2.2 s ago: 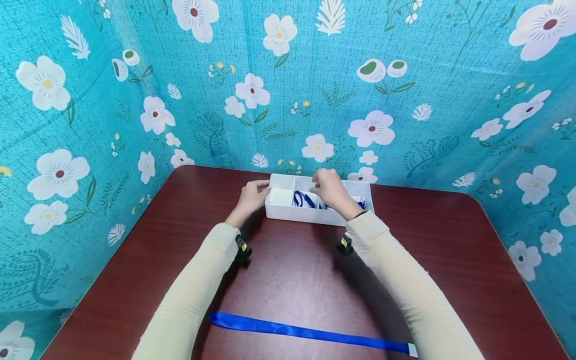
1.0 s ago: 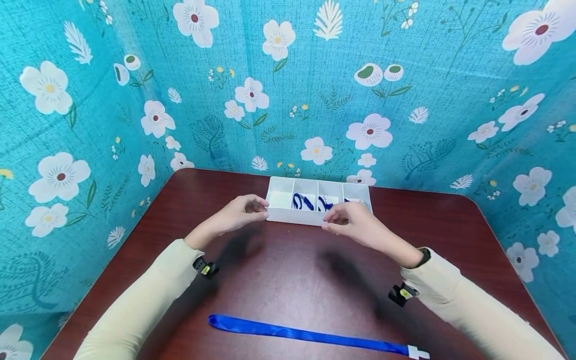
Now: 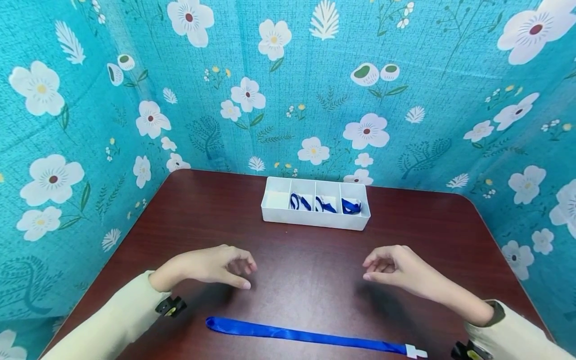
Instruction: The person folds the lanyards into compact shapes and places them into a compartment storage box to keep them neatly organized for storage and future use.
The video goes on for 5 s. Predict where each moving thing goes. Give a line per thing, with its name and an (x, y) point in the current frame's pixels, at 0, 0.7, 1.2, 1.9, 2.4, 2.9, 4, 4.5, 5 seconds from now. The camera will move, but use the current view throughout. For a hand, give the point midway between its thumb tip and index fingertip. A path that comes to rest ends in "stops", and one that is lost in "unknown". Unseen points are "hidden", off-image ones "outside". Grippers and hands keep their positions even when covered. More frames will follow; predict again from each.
blue lanyard with white clip: (311, 337) (311, 337) (312, 338) (313, 338) (313, 338) (313, 338) (311, 336) (312, 329) (315, 318)
left hand: (256, 280) (243, 316) (236, 330) (230, 332) (223, 324) (220, 323) (220, 313) (222, 303) (222, 290)
right hand: (370, 274) (401, 329) (408, 344) (413, 350) (413, 352) (414, 352) (418, 357) (420, 355) (420, 343)

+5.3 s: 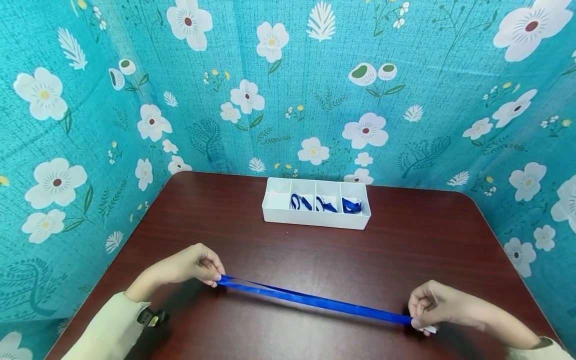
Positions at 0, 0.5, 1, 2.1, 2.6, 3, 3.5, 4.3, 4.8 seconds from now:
blue lanyard with white clip: (315, 301) (317, 278) (319, 263) (321, 248) (319, 249) (318, 249) (316, 250) (314, 244) (312, 235)
left hand: (224, 280) (228, 263) (233, 253) (237, 234) (242, 228) (250, 225) (265, 217) (291, 207) (305, 206)
right hand: (422, 323) (420, 290) (419, 270) (415, 250) (409, 242) (398, 236) (381, 230) (356, 213) (335, 206)

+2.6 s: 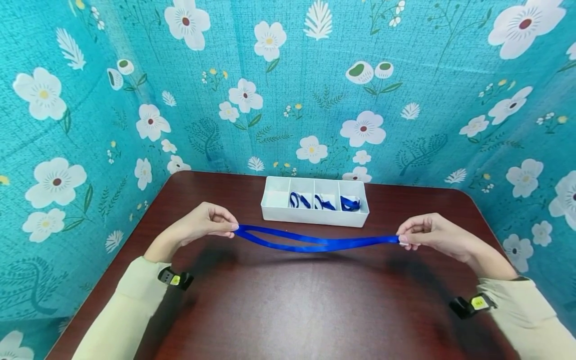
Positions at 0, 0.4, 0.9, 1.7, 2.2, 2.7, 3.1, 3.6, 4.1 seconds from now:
blue lanyard with white clip: (318, 246) (316, 246) (314, 248) (312, 242) (310, 232) (312, 224) (311, 219) (313, 218) (304, 223)
left hand: (241, 227) (249, 223) (264, 215) (289, 205) (303, 204) (311, 201) stops
right hand: (406, 239) (396, 233) (378, 227) (353, 211) (333, 204) (321, 200) (315, 196) stops

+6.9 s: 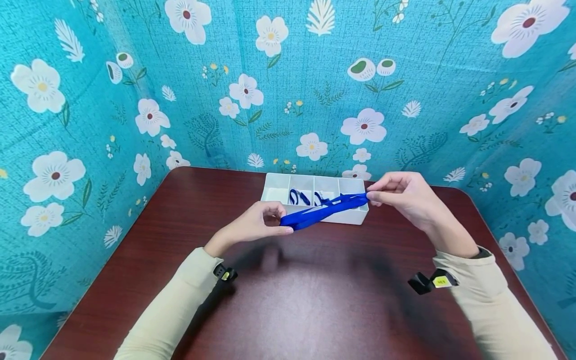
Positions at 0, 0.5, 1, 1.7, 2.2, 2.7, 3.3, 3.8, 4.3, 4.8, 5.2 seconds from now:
left hand: (292, 229) (290, 226) (289, 222) (287, 219) (286, 211) (287, 211) (286, 212) (288, 211) (291, 210) (298, 208) (305, 207)
right hand: (374, 194) (376, 201) (379, 205) (376, 210) (374, 211) (373, 213) (368, 212) (364, 210) (357, 210) (349, 209) (340, 207)

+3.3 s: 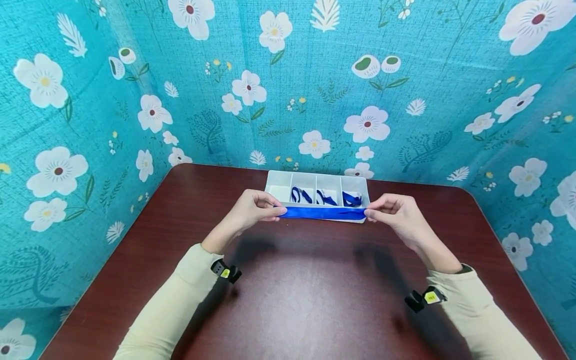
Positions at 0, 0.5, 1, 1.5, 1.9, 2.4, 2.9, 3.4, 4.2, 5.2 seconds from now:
blue lanyard with white clip: (325, 213) (324, 213) (323, 212) (321, 210) (320, 209) (318, 206) (316, 205) (319, 201) (318, 197) (322, 192)
left hand: (288, 210) (291, 209) (294, 208) (301, 206) (308, 205) (315, 203) (318, 201) (319, 197) stops
right hand: (371, 211) (367, 209) (360, 208) (352, 207) (343, 206) (330, 204) (324, 201) (324, 197) (323, 195) (325, 190)

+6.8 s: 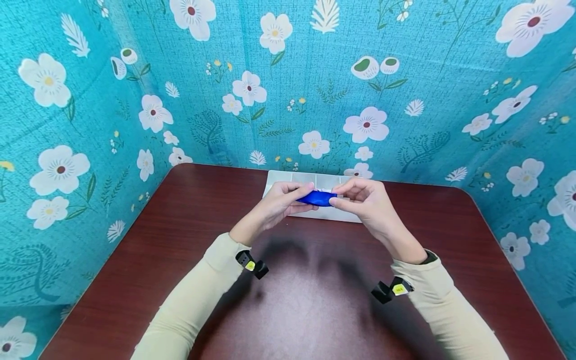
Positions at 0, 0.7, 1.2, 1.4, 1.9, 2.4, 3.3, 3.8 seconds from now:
left hand: (319, 189) (318, 196) (316, 201) (315, 203) (313, 204) (314, 200) stops
right hand: (336, 197) (342, 198) (346, 199) (347, 200) (347, 201) (346, 199) (339, 199) (335, 201)

